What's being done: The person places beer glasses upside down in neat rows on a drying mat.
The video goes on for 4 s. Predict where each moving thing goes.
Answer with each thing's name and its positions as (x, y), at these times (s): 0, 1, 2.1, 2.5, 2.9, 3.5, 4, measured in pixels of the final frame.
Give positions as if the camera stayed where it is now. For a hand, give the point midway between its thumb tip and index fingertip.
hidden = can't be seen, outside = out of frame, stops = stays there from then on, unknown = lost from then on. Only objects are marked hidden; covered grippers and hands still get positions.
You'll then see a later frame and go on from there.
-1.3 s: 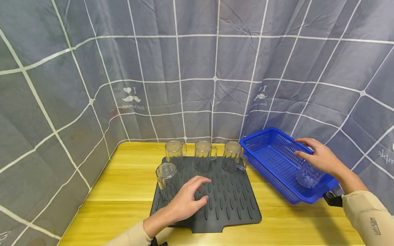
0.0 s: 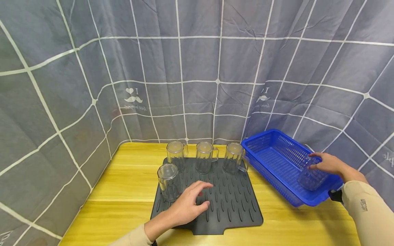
clear beer glass with handle: (313, 173) (302, 171) (291, 161) (287, 159) (280, 162) (269, 170) (260, 176)
right hand: (309, 163) (300, 159) (297, 151) (296, 150) (291, 152) (280, 160) (271, 167)

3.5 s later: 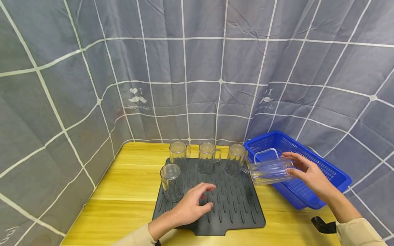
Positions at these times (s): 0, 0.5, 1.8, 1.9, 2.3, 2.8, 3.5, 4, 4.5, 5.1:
clear beer glass with handle: (272, 171) (263, 177) (241, 193) (239, 193) (233, 195) (227, 195) (223, 192) (217, 191) (211, 189) (209, 187)
left hand: (214, 195) (213, 194) (217, 191) (218, 192) (217, 190) (216, 190) (213, 185) (213, 183) (210, 179) (211, 179)
right hand: (283, 162) (273, 169) (254, 184) (252, 185) (245, 188) (240, 188) (235, 189) (232, 191) (236, 193) (242, 196)

